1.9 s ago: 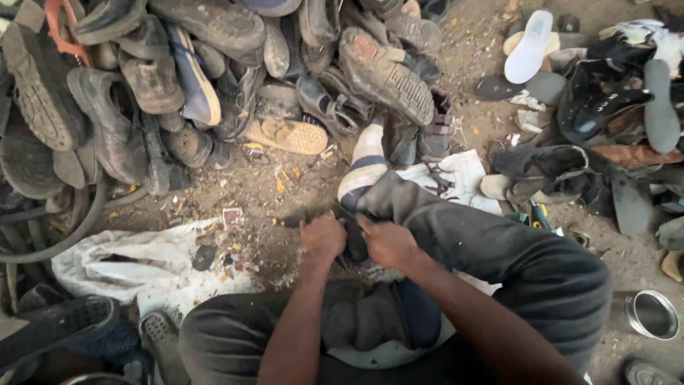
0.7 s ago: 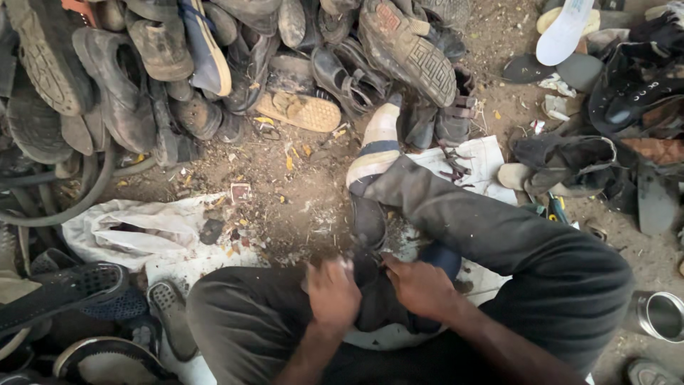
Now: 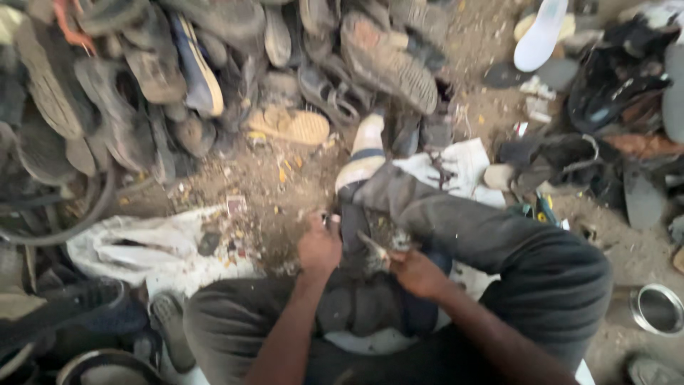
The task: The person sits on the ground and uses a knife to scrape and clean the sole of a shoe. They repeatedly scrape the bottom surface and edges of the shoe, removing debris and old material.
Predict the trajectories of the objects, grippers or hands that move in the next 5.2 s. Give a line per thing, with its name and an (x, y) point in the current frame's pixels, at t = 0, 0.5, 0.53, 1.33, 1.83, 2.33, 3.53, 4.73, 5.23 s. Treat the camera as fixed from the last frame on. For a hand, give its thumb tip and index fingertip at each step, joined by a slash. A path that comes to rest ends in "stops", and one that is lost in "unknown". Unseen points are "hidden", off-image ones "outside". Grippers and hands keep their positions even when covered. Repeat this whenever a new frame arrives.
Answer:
knife with orange and black handle: (375, 248) (368, 238) (371, 237) (379, 254) (387, 233) (412, 210) (329, 184) (358, 233) (360, 233)
dusty black lace-up shoe with patterned sole: (389, 64) (389, 64) (389, 64) (389, 64) (389, 64) (389, 64) (304, 228) (329, 203) (332, 207)
left hand: (331, 221)/(315, 213) (352, 241)/(337, 217) (351, 243)/(335, 217) (280, 223)/(270, 211) (367, 189)/(343, 183) (306, 234)/(302, 231) (286, 254)/(281, 241) (317, 225)/(309, 214) (321, 213)/(309, 209)
right hand: (388, 262)/(383, 251) (387, 263)/(383, 248) (389, 262)/(384, 247) (392, 275)/(386, 255) (399, 257)/(397, 238) (419, 244)/(417, 229) (340, 206)/(355, 200) (361, 250)/(362, 237) (364, 250)/(364, 240)

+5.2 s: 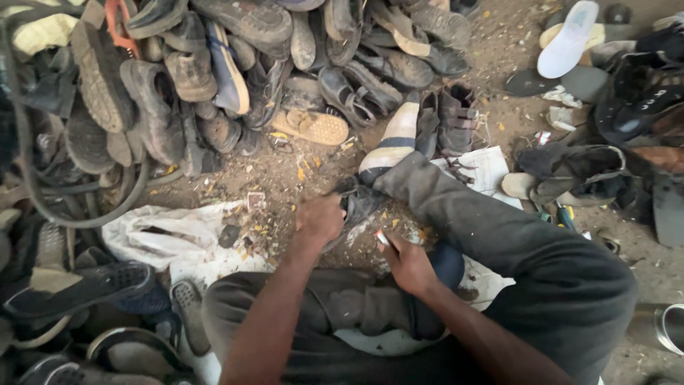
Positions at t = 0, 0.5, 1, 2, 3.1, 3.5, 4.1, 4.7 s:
knife with orange and black handle: (379, 234) (372, 227) (364, 224) (378, 251) (370, 242) (367, 239) (383, 228) (353, 210)
dusty black lace-up shoe with patterned sole: (354, 209) (356, 215) (346, 221) (358, 229) (350, 215) (351, 219) (354, 203) (351, 196)
dark navy insole: hidden hidden hidden hidden outside (663, 185) stops
left hand: (343, 213)/(332, 210) (340, 231)/(341, 199) (329, 209)/(318, 198) (336, 207)/(326, 202) (520, 155)/(505, 123) (347, 252)/(341, 239) (347, 226)/(345, 223) (346, 229)/(345, 223)
right hand: (382, 250)/(383, 241) (376, 245)/(379, 238) (343, 255)/(351, 258) (371, 260)/(367, 274) (356, 276)/(356, 274) (357, 261)/(360, 266) (392, 247)/(398, 235) (373, 234)/(369, 222)

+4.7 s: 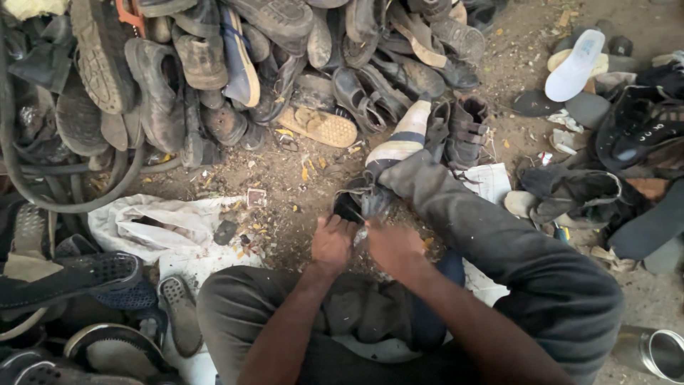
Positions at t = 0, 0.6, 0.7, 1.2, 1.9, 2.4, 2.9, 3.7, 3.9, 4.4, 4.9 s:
knife with orange and black handle: (362, 218) (376, 237) (367, 231) (363, 240) (362, 277) (366, 285) (381, 289) (369, 258) (364, 270) (380, 289) (378, 233)
dusty black lace-up shoe with patterned sole: (359, 203) (360, 202) (359, 203) (361, 201) (370, 208) (377, 215) (382, 213) (385, 214) (387, 215) (391, 231) (330, 208)
left hand: (353, 237)/(352, 230) (351, 231)/(351, 226) (352, 228)/(352, 225) (354, 226)/(349, 226) (363, 224)/(362, 227) (371, 230)/(372, 232) (371, 229)/(375, 228) (368, 224)/(371, 221) (372, 221)/(375, 217) (373, 258)/(376, 253) (376, 225)/(374, 219)
right hand: (381, 245)/(377, 232) (380, 249)/(387, 239) (375, 248)/(380, 241) (376, 271)/(366, 246) (366, 304)/(370, 298) (362, 283)/(364, 269) (382, 332)/(385, 326) (370, 261)/(358, 272) (356, 265)/(348, 268) (374, 299)/(375, 290) (376, 241)/(378, 240)

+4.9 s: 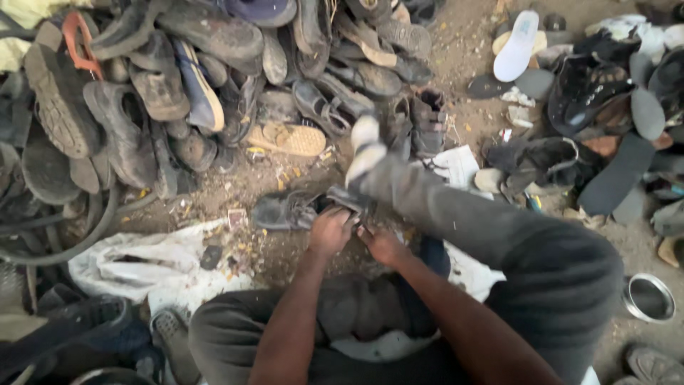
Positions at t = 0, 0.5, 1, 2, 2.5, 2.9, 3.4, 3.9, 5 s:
knife with orange and black handle: (359, 227) (350, 253) (367, 243) (340, 240) (332, 258) (355, 219) (362, 222) (358, 227) (387, 261)
dusty black lace-up shoe with patterned sole: (307, 210) (304, 208) (318, 233) (322, 218) (329, 210) (326, 207) (329, 202) (337, 200) (348, 224)
left hand: (354, 218)/(352, 213) (339, 199)/(331, 210) (360, 226)/(348, 216) (333, 226)/(328, 223) (339, 236)/(323, 215) (341, 200)/(311, 194) (347, 204)/(318, 194) (349, 208)/(324, 198) (334, 208)/(318, 199)
right hand: (358, 234)/(361, 233) (351, 257)/(352, 256) (368, 247)/(368, 243) (347, 268)/(342, 254) (332, 272)/(332, 269) (354, 225)/(360, 231) (366, 232)/(369, 231) (362, 249)/(367, 250) (390, 288)/(393, 280)

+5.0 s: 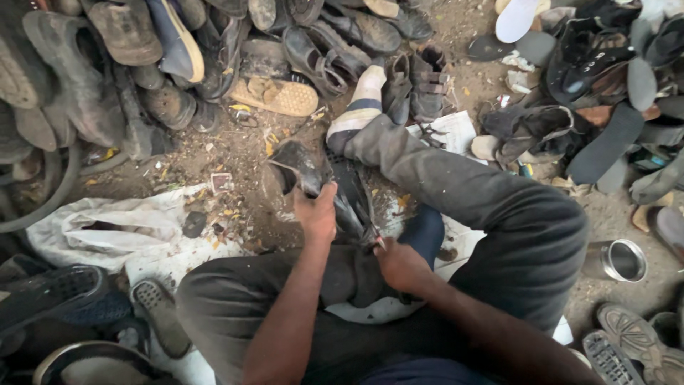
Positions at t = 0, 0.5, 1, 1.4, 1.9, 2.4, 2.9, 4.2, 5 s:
knife with orange and black handle: (377, 238) (369, 260) (408, 279) (379, 244) (369, 248) (311, 162) (326, 172) (406, 201) (372, 205)
dusty black lace-up shoe with patterned sole: (342, 201) (341, 197) (359, 192) (353, 189) (344, 196) (327, 200) (330, 196) (363, 189) hidden
left hand: (328, 184)/(310, 174) (329, 183)/(316, 174) (330, 183)/(329, 182) (327, 185)/(327, 186) (306, 200)/(308, 200) (316, 210)/(299, 211) (324, 217)/(309, 217) (355, 174)/(332, 182) (310, 140)/(290, 128)
right hand: (380, 265)/(382, 257) (373, 289)/(373, 280) (415, 305)/(409, 296) (377, 266)/(375, 258) (373, 264)/(373, 262) (333, 179)/(327, 169) (352, 200)/(346, 186) (413, 225)/(412, 206) (388, 232)/(386, 218)

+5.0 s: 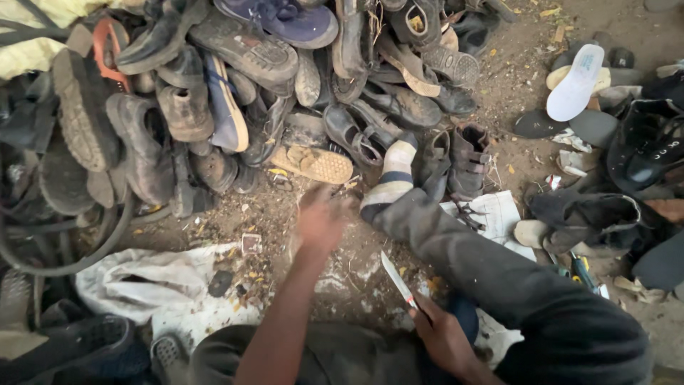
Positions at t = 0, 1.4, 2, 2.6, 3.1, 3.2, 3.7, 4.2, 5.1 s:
knife with orange and black handle: (400, 283) (408, 289) (411, 295) (368, 268) (385, 296) (387, 289) (369, 278) (355, 268) (382, 306)
grey-purple shoe with tan sole: (311, 164) (321, 251) (356, 231) (348, 243) (350, 245) (351, 245) (350, 240) (350, 242) (370, 261)
left hand: (343, 213)/(326, 199) (314, 281)/(296, 268) (355, 255)/(349, 242) (353, 278)/(352, 273) (346, 268)/(344, 263) (348, 269)/(345, 265) (352, 270)/(348, 267) (352, 272)/(349, 269) (369, 279)/(368, 277)
right hand: (414, 315)/(414, 298) (422, 321)/(417, 301) (425, 328)/(423, 308) (391, 308)/(383, 283) (401, 321)/(400, 302) (396, 310)/(393, 287) (381, 300)/(377, 285) (379, 303)/(374, 285) (382, 321)/(380, 309)

